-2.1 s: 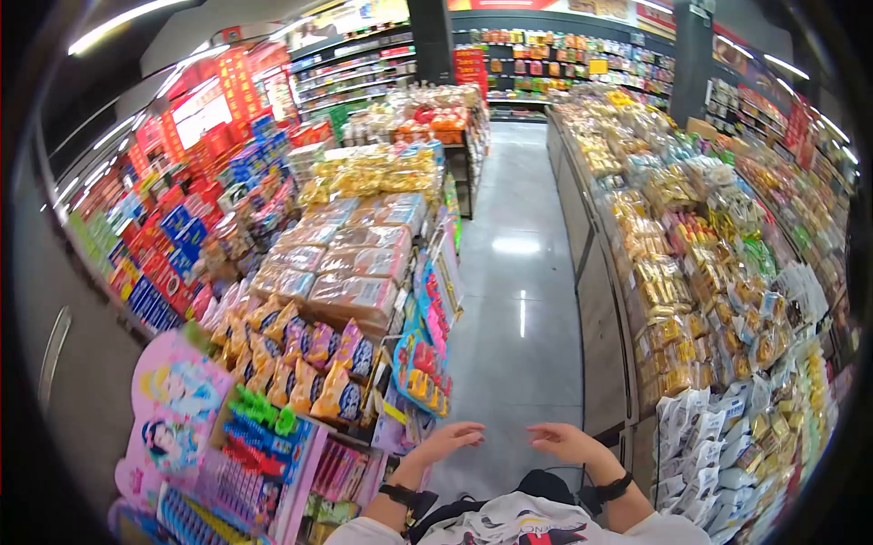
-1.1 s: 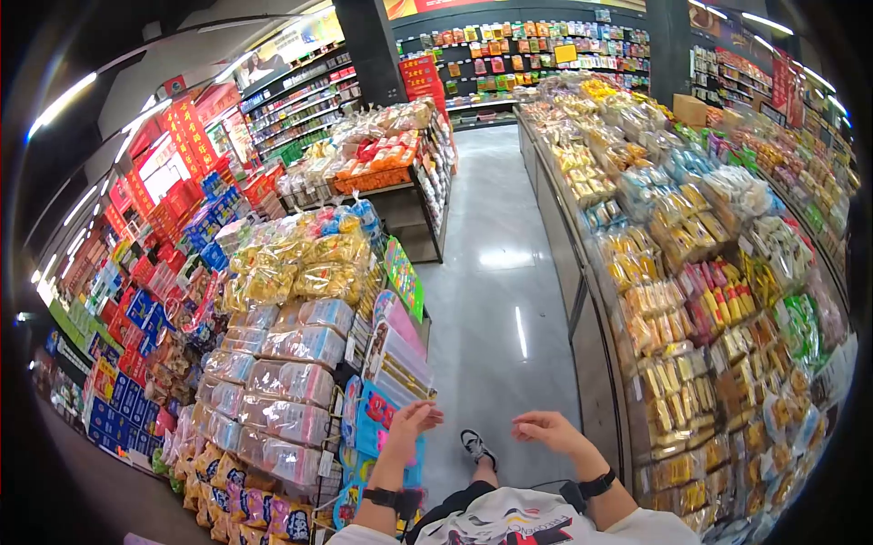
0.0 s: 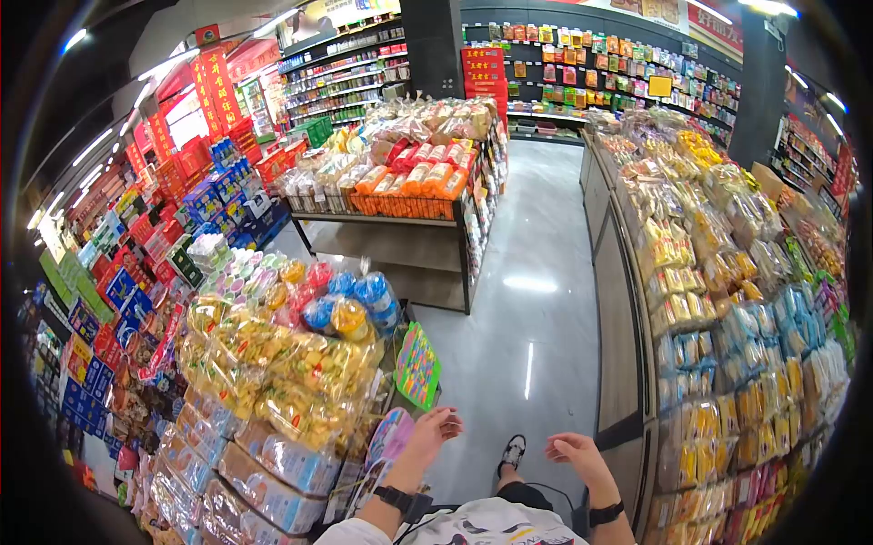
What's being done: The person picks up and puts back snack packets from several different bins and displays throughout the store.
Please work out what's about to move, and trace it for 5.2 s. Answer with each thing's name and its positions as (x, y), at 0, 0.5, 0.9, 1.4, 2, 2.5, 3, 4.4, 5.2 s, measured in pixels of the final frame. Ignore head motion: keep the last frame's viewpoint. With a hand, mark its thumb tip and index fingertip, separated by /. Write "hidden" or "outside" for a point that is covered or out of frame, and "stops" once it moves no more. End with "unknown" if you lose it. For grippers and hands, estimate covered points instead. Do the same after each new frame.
orange biscuit pack: (434, 181) (434, 181) (434, 181) (434, 181) (434, 181) (434, 181) (434, 181) (419, 177) (384, 176)
left hand: (446, 411)/(455, 409) (487, 302)/(493, 305) (469, 252)/(474, 255) (435, 174)/(440, 175) (420, 158)/(420, 160) (383, 165)/(376, 166) (379, 181)/(364, 174) (422, 177)/(409, 174) (385, 180)/(372, 173)
right hand: (557, 441)/(549, 441) (538, 314)/(531, 319) (518, 263)/(513, 270) (490, 191)/(487, 197) (479, 166)/(478, 171) (469, 167)/(467, 172) (457, 173)/(455, 176) stops

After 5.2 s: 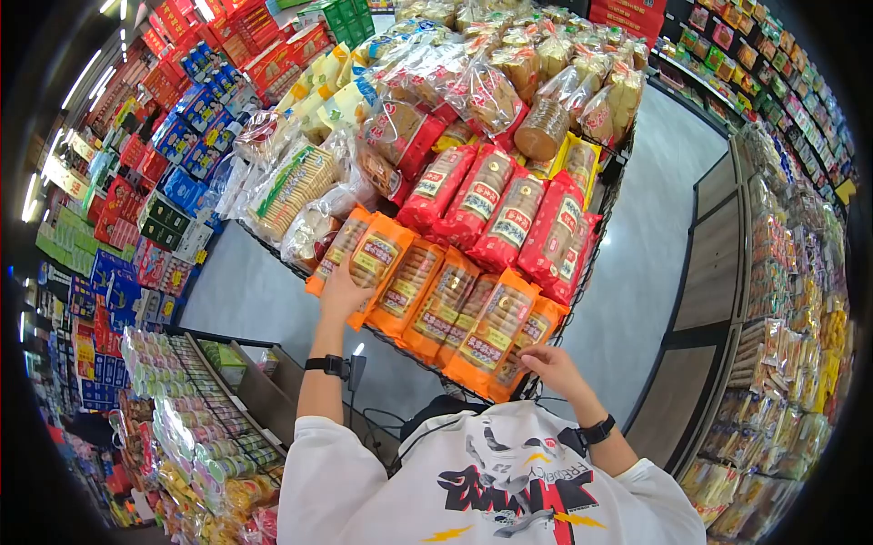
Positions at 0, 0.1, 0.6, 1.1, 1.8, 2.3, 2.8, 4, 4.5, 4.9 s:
orange biscuit pack: (494, 331) (494, 331) (494, 331) (494, 331) (485, 328) (420, 290) (428, 291) hidden hidden hidden
left hand: (371, 292)/(346, 253) (371, 290)/(344, 254) (378, 295)/(354, 259) (465, 339)/(442, 287) (490, 348)/(486, 287) (433, 313)/(411, 264) (461, 314)/(459, 279) unknown
right hand: (525, 358)/(520, 356) (527, 358)/(521, 356) (529, 361)/(524, 359) (530, 358)/(525, 354) (521, 367)/(518, 362) (525, 367)/(521, 361) (546, 389)/(544, 384) unknown

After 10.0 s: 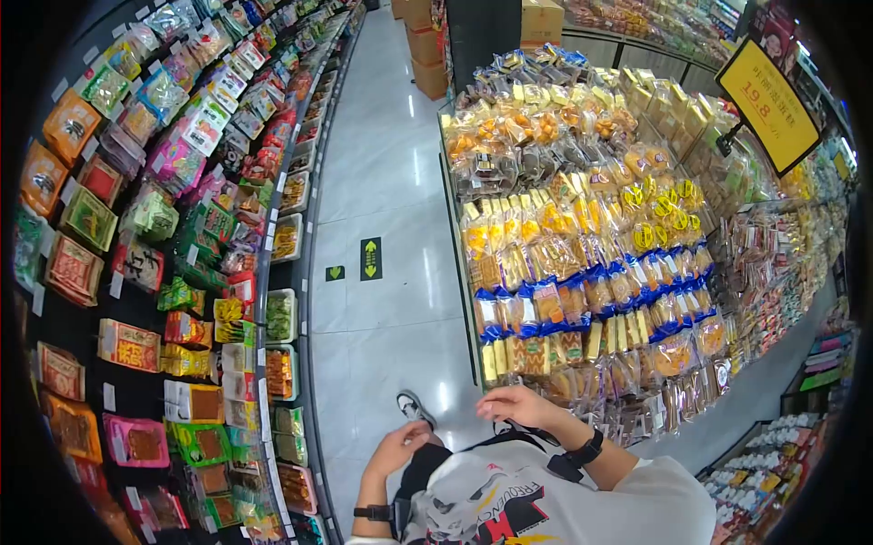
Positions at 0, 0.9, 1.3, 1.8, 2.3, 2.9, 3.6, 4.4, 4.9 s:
left hand: (426, 439)/(425, 425) (351, 298)/(360, 294) (363, 212)/(370, 211) (347, 150)/(354, 151) (360, 92)/(367, 94) (401, 54)/(405, 57) (469, 30)/(473, 33) (538, 23)/(542, 28) (570, 28)/(573, 32)
right hand: (484, 407)/(477, 407) (407, 266)/(411, 262) (410, 179)/(412, 180) (397, 126)/(400, 131) (409, 78)/(413, 83) (434, 45)/(435, 50) (486, 28)/(487, 33) (557, 27)/(557, 30) (592, 36)/(591, 39)

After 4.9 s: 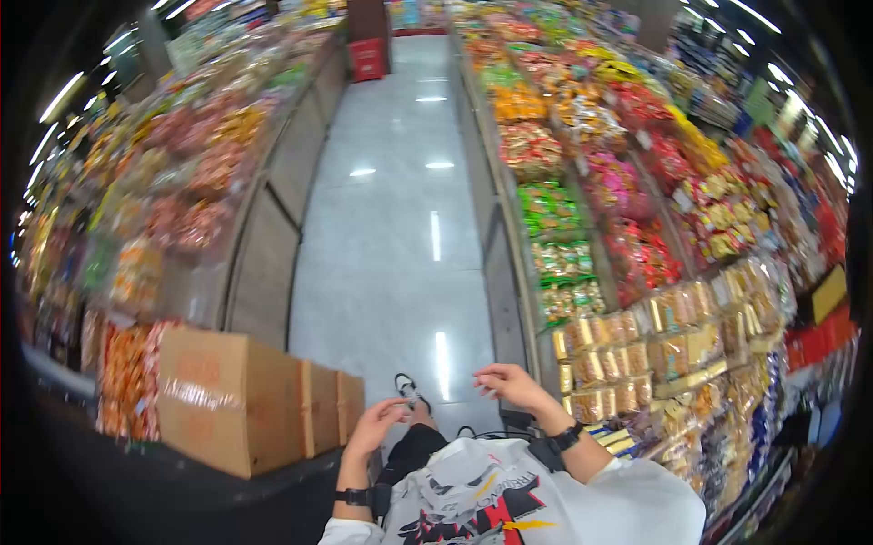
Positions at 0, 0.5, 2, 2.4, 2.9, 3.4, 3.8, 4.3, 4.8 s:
small green snack packet: hidden hidden hidden (553, 206) (547, 158) (539, 164) (545, 171) (553, 182) (557, 189)
left hand: (401, 410)/(406, 402) (386, 281)/(394, 280) (534, 166)/(536, 174) (545, 174)/(550, 181) (546, 156)/(544, 160) (539, 161)/(536, 167) (546, 169)/(543, 175) (541, 163)/(533, 167) (540, 161)/(536, 167)
right hand: (482, 378)/(475, 377) (476, 274)/(472, 275) (547, 221)/(554, 216) (550, 206)/(560, 207) (554, 158)/(553, 163) (548, 168)/(543, 169) (551, 171)/(547, 176) (558, 181)/(557, 185) (557, 185)/(560, 190)

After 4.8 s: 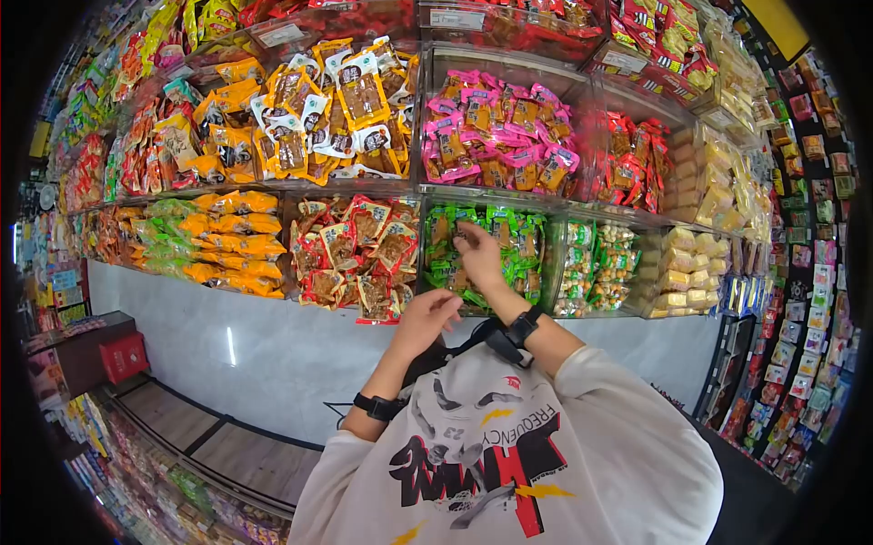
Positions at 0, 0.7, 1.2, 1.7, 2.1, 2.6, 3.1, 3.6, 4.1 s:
left hand: (456, 300)/(459, 304) (444, 293)/(447, 295) (444, 296)/(448, 297) (440, 296)/(444, 297) (443, 306)/(448, 303) (462, 294)/(460, 282) (459, 296)/(470, 293) (458, 316)/(471, 307) (461, 315)/(475, 306)
right hand: (456, 238)/(459, 228) (495, 289)/(504, 266) (484, 290)/(493, 275) (449, 258)/(445, 241) (505, 228)/(511, 221) (491, 248)/(513, 216) (467, 240)/(471, 246) (480, 237)/(486, 216) (458, 242)/(466, 243)

